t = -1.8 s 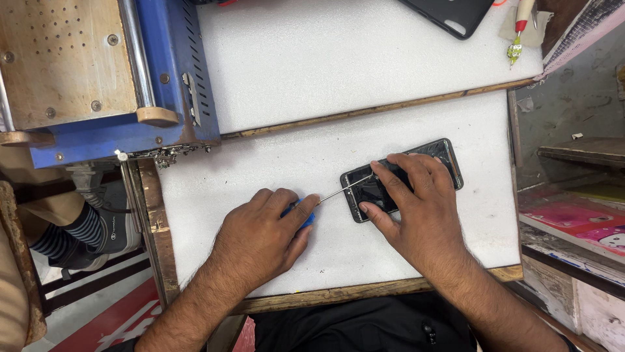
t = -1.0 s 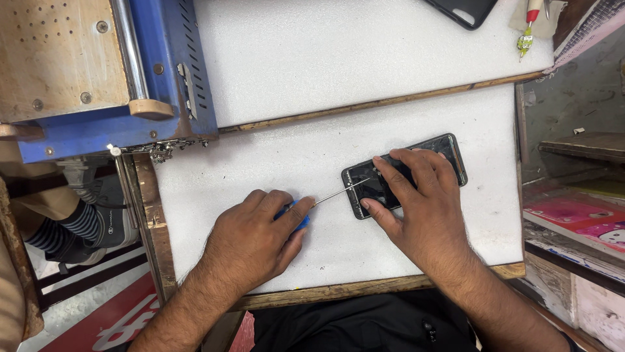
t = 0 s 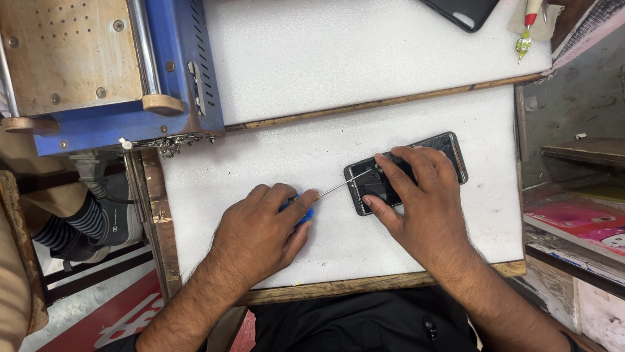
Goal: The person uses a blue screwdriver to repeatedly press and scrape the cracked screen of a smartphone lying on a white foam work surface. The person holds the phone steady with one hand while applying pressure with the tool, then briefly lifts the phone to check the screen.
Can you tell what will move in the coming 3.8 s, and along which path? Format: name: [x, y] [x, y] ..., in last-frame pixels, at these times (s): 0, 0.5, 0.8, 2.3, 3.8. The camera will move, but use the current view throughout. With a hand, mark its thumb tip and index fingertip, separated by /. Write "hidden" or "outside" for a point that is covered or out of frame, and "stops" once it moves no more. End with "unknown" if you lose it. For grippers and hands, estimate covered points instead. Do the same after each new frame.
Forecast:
blue-handled screwdriver: [308, 204] [308, 204] [305, 202] [357, 183] [347, 216]
black smartphone with cracked screen: [405, 174] [405, 174] [403, 171] [419, 177] [410, 177]
left hand: [307, 227]/[312, 194] [308, 227]/[311, 193] [307, 227]/[309, 189] [360, 207]/[355, 169] [344, 237]/[347, 204]
right hand: [367, 205]/[382, 161] [367, 204]/[382, 160] [369, 207]/[381, 150] outside [387, 217]/[405, 166]

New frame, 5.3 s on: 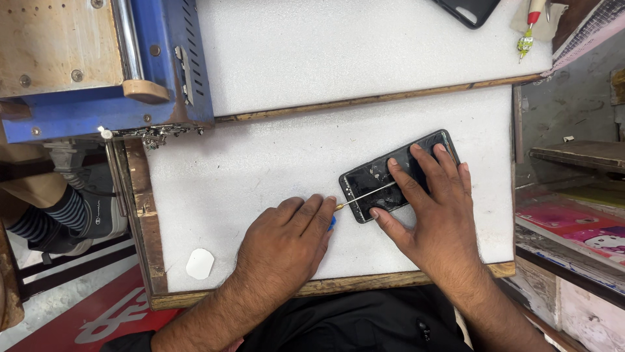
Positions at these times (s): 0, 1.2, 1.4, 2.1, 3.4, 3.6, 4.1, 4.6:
blue-handled screwdriver: [331, 212] [326, 208] [324, 208] stops
left hand: [330, 233]/[329, 198] [326, 230]/[322, 194] [326, 230]/[322, 194] stops

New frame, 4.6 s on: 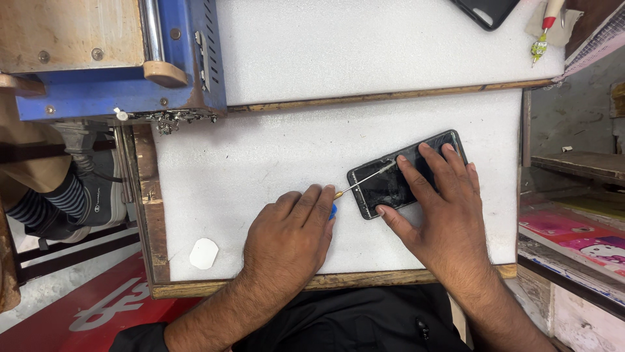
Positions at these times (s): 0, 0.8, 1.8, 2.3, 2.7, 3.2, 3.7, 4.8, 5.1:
blue-handled screwdriver: [332, 201] [328, 196] [354, 281] [342, 230] [371, 192] [336, 219] stops
black smartphone with cracked screen: [408, 174] [406, 174] [426, 178] [426, 178] [426, 178] [426, 178] [426, 185] stops
left hand: [332, 224]/[328, 189] [330, 220]/[322, 182] [353, 304]/[361, 266] [339, 257]/[342, 214] [383, 209]/[374, 173] [333, 241]/[334, 199] [336, 245]/[334, 205] [335, 247]/[336, 209] [334, 247]/[335, 210]
right hand: [379, 215]/[402, 163] [384, 212]/[402, 161] [410, 291]/[430, 273] [606, 208]/[606, 230] outside [476, 224]/[477, 215] [383, 249]/[381, 214] [389, 242]/[383, 213] [389, 242]/[383, 211]

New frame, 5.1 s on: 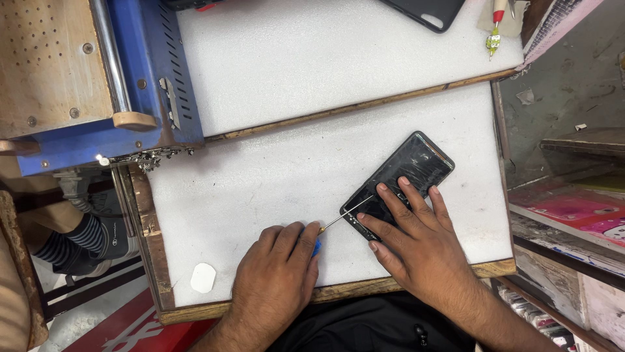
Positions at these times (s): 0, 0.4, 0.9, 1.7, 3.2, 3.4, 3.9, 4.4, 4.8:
blue-handled screwdriver: [316, 237] [316, 237] [318, 239] [318, 234] [357, 226] [375, 243] [327, 235] [330, 231] [329, 227]
black smartphone with cracked screen: [397, 188] [398, 189] [398, 190] [396, 188] [406, 193] [409, 195] [403, 189] [396, 188] [397, 187]
left hand: [318, 259]/[314, 224] [316, 260]/[313, 222] [319, 262]/[320, 225] [314, 262]/[318, 224] [361, 245]/[360, 209] [378, 262]/[379, 234] [325, 255]/[331, 221] [326, 256]/[336, 220] [324, 253]/[334, 216]
right hand: [372, 247]/[364, 218] [371, 250]/[365, 219] [378, 249]/[370, 225] [390, 249]/[381, 233] [448, 219]/[450, 194] [430, 211]/[434, 171] [377, 238]/[399, 171] [388, 232]/[391, 181] [389, 231]/[390, 181]

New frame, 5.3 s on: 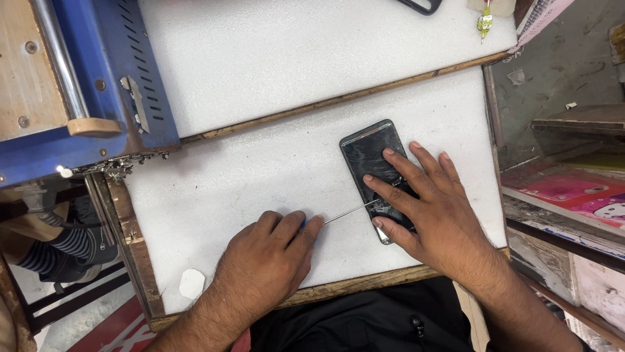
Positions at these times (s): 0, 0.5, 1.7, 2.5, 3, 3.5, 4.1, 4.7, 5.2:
blue-handled screwdriver: [313, 229] [311, 228] [306, 218] [305, 214] [304, 213] [295, 233] [335, 281] [314, 242] [323, 220]
left hand: [308, 255]/[316, 218] [308, 255]/[313, 217] [305, 249]/[307, 209] [303, 243]/[304, 205] [302, 243]/[303, 203] [297, 258]/[297, 214] [335, 308]/[342, 269] [317, 265]/[322, 225] [318, 246]/[325, 207]

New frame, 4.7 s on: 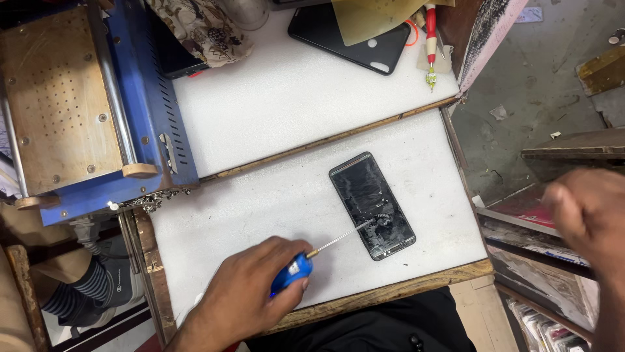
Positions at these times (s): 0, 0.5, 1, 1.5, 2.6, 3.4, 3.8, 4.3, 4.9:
blue-handled screwdriver: [303, 262] [314, 245] [313, 243] [310, 240] [307, 235] [309, 247] [295, 262] [339, 287] [327, 257]
left hand: [305, 282]/[310, 247] [310, 269]/[315, 233] [312, 265]/[313, 232] [311, 261]/[311, 230] [309, 256]/[305, 223] [308, 266]/[309, 235] [292, 285]/[299, 245] [338, 312]/[348, 273] [323, 277]/[332, 237]
right hand: [543, 180]/[544, 193] [426, 184]/[422, 178] [363, 239]/[360, 191] [363, 239]/[359, 191] [361, 240]/[359, 192] [362, 241]/[358, 192] [368, 209]/[363, 185] [398, 278]/[404, 260] [557, 189]/[563, 195]

